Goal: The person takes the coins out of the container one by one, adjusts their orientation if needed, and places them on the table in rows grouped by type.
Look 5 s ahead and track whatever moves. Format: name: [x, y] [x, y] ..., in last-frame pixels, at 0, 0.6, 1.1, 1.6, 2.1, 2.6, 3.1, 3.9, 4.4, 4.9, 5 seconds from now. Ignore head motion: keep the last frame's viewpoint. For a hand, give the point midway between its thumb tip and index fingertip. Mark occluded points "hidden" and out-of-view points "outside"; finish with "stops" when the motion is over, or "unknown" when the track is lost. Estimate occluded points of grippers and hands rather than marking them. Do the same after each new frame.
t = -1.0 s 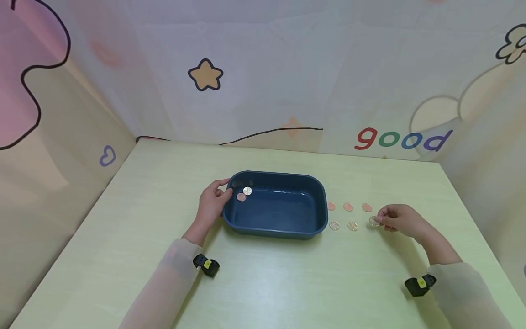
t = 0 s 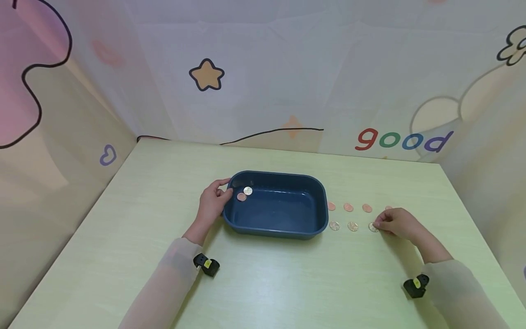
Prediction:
right hand: [370, 222] [371, 220] [372, 219] [369, 194] [344, 175] [300, 169] [271, 176] [254, 189] [253, 194] [254, 197] [255, 199]

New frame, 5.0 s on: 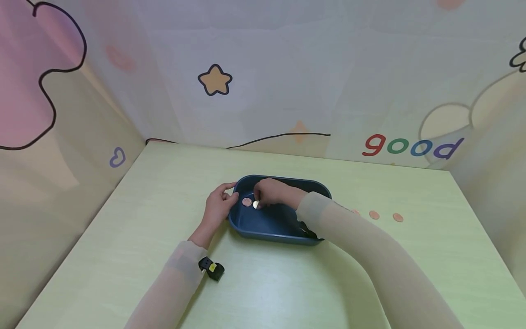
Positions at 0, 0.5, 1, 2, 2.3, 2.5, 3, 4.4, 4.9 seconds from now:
silver coin: [257, 204] [258, 204] [264, 193] [332, 200] [356, 212] [369, 217] [395, 226] [406, 235] [406, 235]
right hand: [260, 203] [263, 198] [268, 189] [331, 196] [354, 206] [366, 210] [392, 220] [403, 228] [402, 229]

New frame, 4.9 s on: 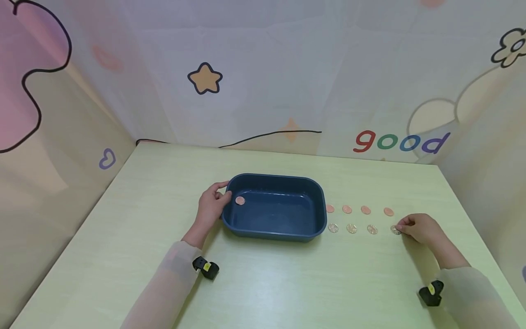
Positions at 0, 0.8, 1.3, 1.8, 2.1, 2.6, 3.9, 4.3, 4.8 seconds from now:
copper coin: [240, 200] [240, 200] [240, 200] [240, 200] [240, 200] [240, 200] [241, 202] [241, 200] [244, 187]
right hand: [392, 224] [390, 191] [344, 172] [298, 175] [275, 180] [250, 189] [245, 198] [246, 193] [249, 183]

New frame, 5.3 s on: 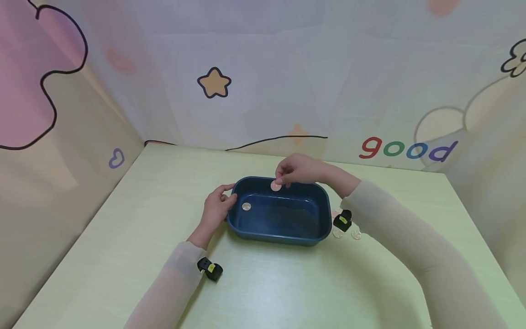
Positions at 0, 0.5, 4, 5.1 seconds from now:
copper coin: [276, 186] [314, 184] [414, 219] [414, 219]
right hand: [280, 183] [315, 183] [404, 195] [313, 169]

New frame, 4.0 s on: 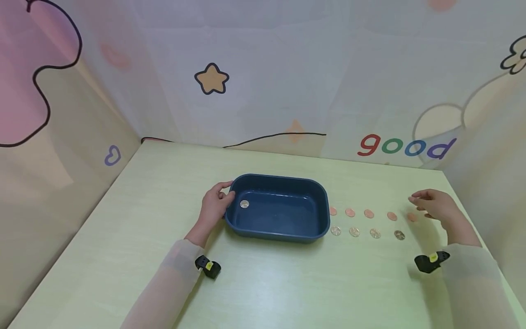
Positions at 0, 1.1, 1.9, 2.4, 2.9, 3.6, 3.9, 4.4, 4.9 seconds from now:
silver coin: [244, 204] [244, 204] [244, 204] [244, 204] [244, 203] [247, 204] [249, 193] [276, 181] hidden
right hand: [402, 192] [311, 167] [261, 186] [252, 195] [248, 200] [251, 197] [254, 188] [281, 178] unknown

